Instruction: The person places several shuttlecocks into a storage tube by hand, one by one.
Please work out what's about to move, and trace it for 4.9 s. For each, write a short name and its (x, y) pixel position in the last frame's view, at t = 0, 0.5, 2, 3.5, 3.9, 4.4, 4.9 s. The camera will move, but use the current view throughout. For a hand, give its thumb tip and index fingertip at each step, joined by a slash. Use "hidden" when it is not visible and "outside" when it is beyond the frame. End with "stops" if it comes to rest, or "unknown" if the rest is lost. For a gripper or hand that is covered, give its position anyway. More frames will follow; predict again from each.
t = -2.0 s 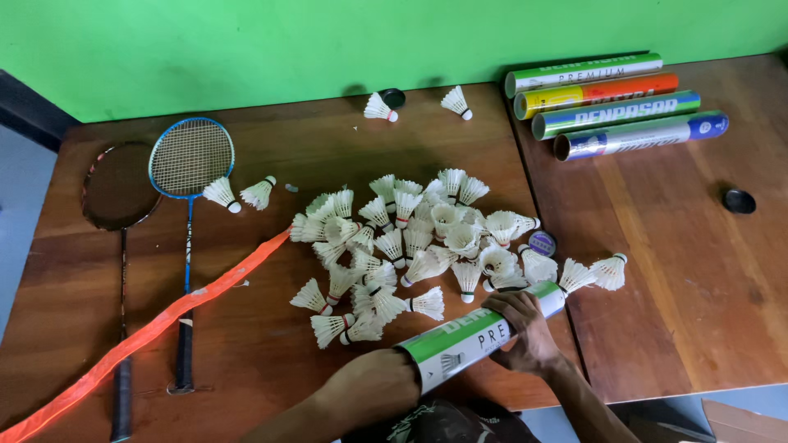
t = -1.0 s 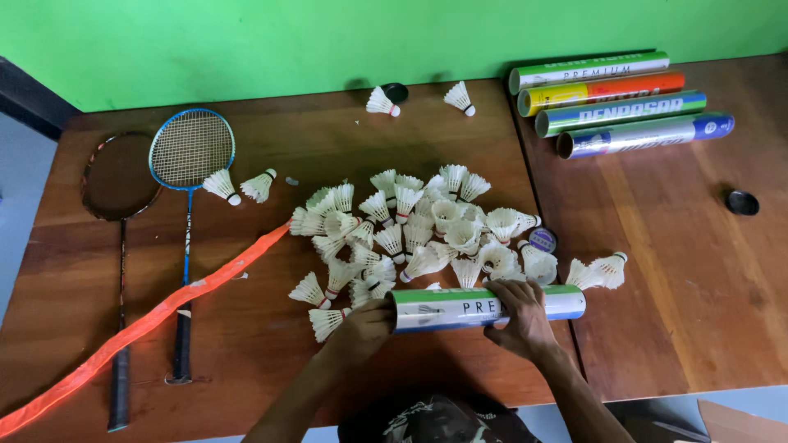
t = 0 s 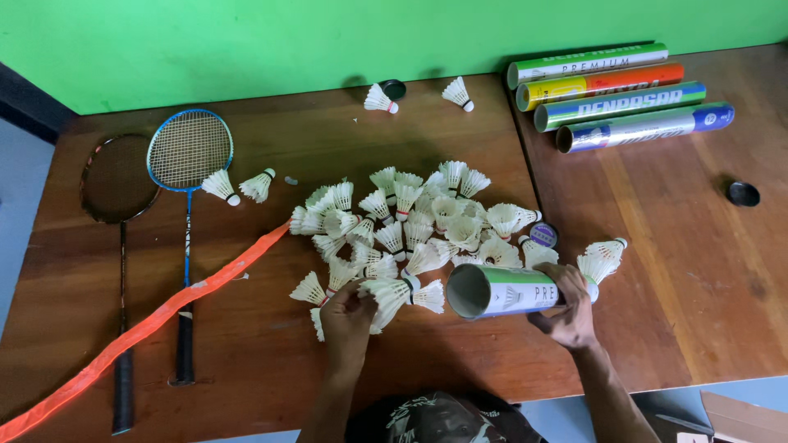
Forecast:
green and white Premium shuttlecock tube: (520, 290) (512, 299) (500, 308) (495, 312) (491, 311) (489, 313) (486, 328)
white feather shuttlecock: (389, 293) (407, 308) (410, 325) hidden hidden hidden hidden
left hand: (375, 296)/(372, 280) (389, 295)/(394, 287) (410, 315)/(418, 305) (418, 322)/(422, 313) (403, 327)/(406, 328) (408, 323)/(413, 317) (401, 345)/(411, 338)
right hand: (528, 310)/(538, 271) (518, 315)/(525, 274) (504, 319)/(506, 282) (494, 326)/(496, 288) (493, 326)/(490, 290) (488, 325)/(483, 295) (487, 338)/(478, 308)

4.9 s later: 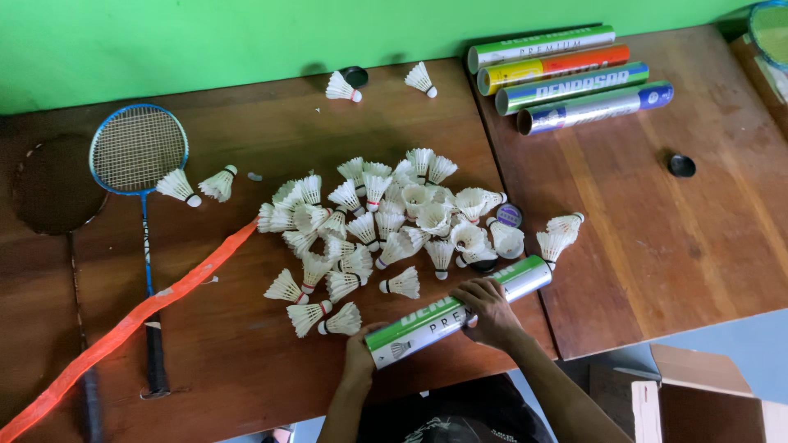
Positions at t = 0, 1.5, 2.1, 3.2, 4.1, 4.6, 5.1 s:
green and white Premium shuttlecock tube: (459, 313) (488, 299) stops
white feather shuttlecock: (478, 252) (494, 250) (487, 266) (489, 262) (502, 277) stops
left hand: (380, 335)/(389, 327) (377, 305)/(367, 307) (476, 282)/(460, 263) (472, 275)/(465, 266) (481, 289)/(476, 271) (477, 283)/(469, 269) (484, 286)/(475, 273)
right hand: (461, 321)/(451, 293) (495, 265)/(495, 247) (491, 268)/(496, 278) (495, 266)/(493, 281) (485, 286)/(482, 262) (495, 284)/(494, 260) (488, 296)/(488, 263)

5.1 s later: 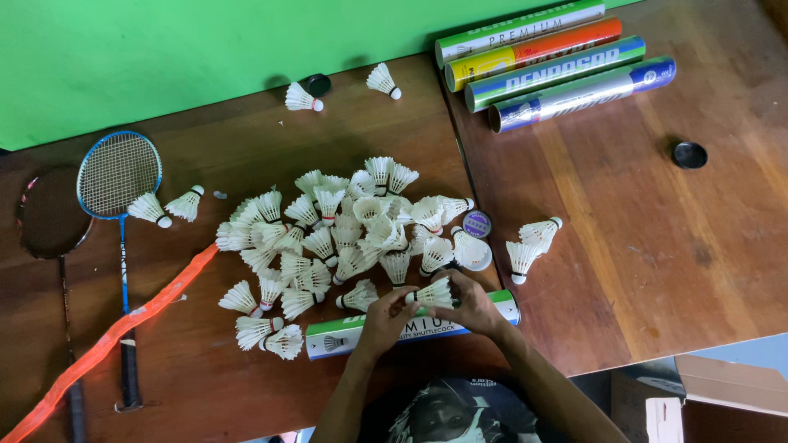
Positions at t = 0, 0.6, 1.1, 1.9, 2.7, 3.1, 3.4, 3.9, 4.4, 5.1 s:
green and white Premium shuttlecock tube: (412, 325) (412, 325) (412, 325) (412, 325) (412, 325) (412, 325) (412, 325) (412, 325) (412, 325) (405, 309)
white feather shuttlecock: (432, 295) (431, 294) (430, 295) (431, 299) (426, 291) (421, 284) (423, 290) (418, 282) (423, 286) (421, 278)
left hand: (422, 306)/(419, 290) (421, 309)/(415, 289) (426, 317)/(402, 273) (418, 307)/(415, 290) (415, 307)/(406, 288) (410, 301)/(401, 285) (412, 305)/(403, 292) (407, 301)/(398, 292) (410, 303)/(401, 293) (412, 299)/(403, 288)
right hand: (424, 317)/(429, 281) (428, 311)/(430, 277) (425, 311)/(433, 275) (426, 311)/(427, 284) (420, 311)/(444, 303) (436, 290)/(438, 296) (425, 315)/(434, 289) (438, 287)/(434, 281) (505, 308)/(533, 295) (490, 281)/(497, 263)

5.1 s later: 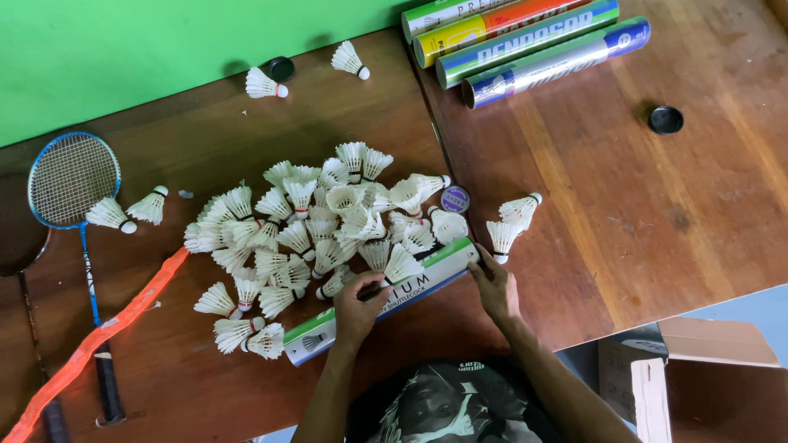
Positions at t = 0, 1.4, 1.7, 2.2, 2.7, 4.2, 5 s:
green and white Premium shuttlecock tube: (383, 302) (376, 298) (377, 297) (375, 305) (374, 309) (379, 246) (381, 250)
white feather shuttlecock: (400, 267) (403, 263) (407, 262) (404, 273) (372, 259) (260, 254) (270, 267)
white feather shuttlecock: (447, 225) (444, 192) stops
left hand: (392, 289)/(383, 278) (395, 282)/(387, 264) (399, 286)/(391, 267) (393, 286)/(386, 269) (375, 283)/(362, 268) (260, 273)/(261, 263) (301, 286)/(294, 279)
right hand: (471, 265)/(477, 245) (437, 240)/(449, 224) (441, 242)/(449, 228) (424, 273)/(429, 233) (442, 285)/(429, 244) (445, 269)/(456, 227) (444, 270)/(456, 228)

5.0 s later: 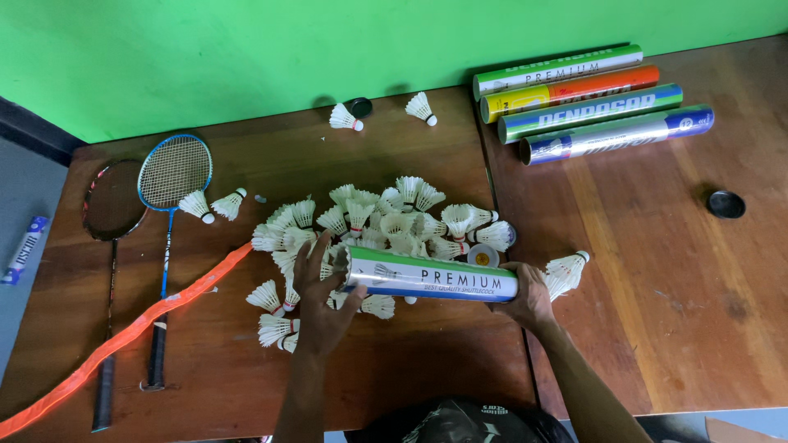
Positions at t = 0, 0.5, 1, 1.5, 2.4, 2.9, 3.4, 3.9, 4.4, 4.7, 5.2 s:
green and white Premium shuttlecock tube: (428, 276) (427, 278) (424, 278) (418, 292) (411, 329) (417, 327) (427, 323) stops
white feather shuttlecock: (456, 270) (456, 270) (456, 270) (456, 270) (456, 270) (456, 270) (439, 270) (424, 278) (426, 280) (426, 279) (434, 281)
left hand: (365, 285)/(357, 280) (377, 295)/(347, 261) (374, 294)/(362, 294) (363, 324)/(374, 302) (344, 375)/(354, 346) (326, 336)/(322, 338) (432, 295)/(415, 269) (416, 293)/(404, 281) (422, 295)/(414, 283) (420, 295)/(410, 283) (428, 299)/(413, 279)
right hand: (485, 307)/(502, 270) (485, 308)/(501, 270) (484, 307)/(500, 269) (483, 309)/(497, 272) (489, 325)/(487, 284) (471, 303)/(483, 272) (443, 277)/(454, 277) (437, 283)/(441, 279) (434, 291)/(447, 298) (440, 281)/(440, 286) (438, 294)/(449, 293)

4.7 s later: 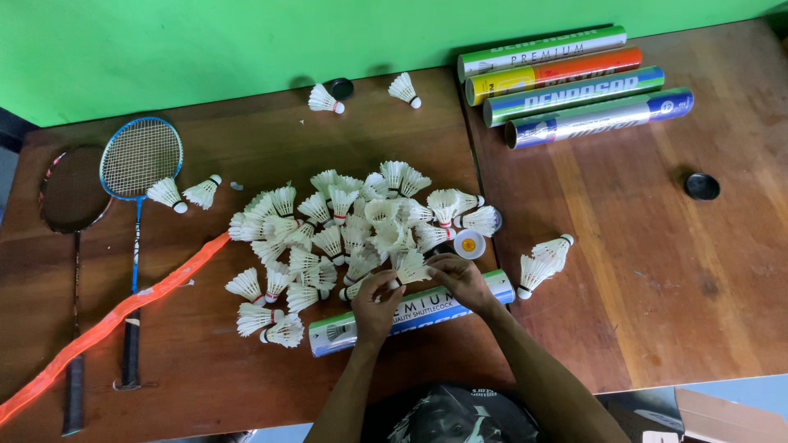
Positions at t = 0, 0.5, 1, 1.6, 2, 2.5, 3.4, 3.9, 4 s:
right hand: (425, 271)/(424, 276) (423, 284)/(433, 282) (428, 277)/(428, 263) (430, 276)/(431, 280) (422, 287)/(431, 286) (421, 291)/(429, 282) (422, 285)/(437, 294) (427, 286)/(430, 291) (430, 282)/(433, 292)

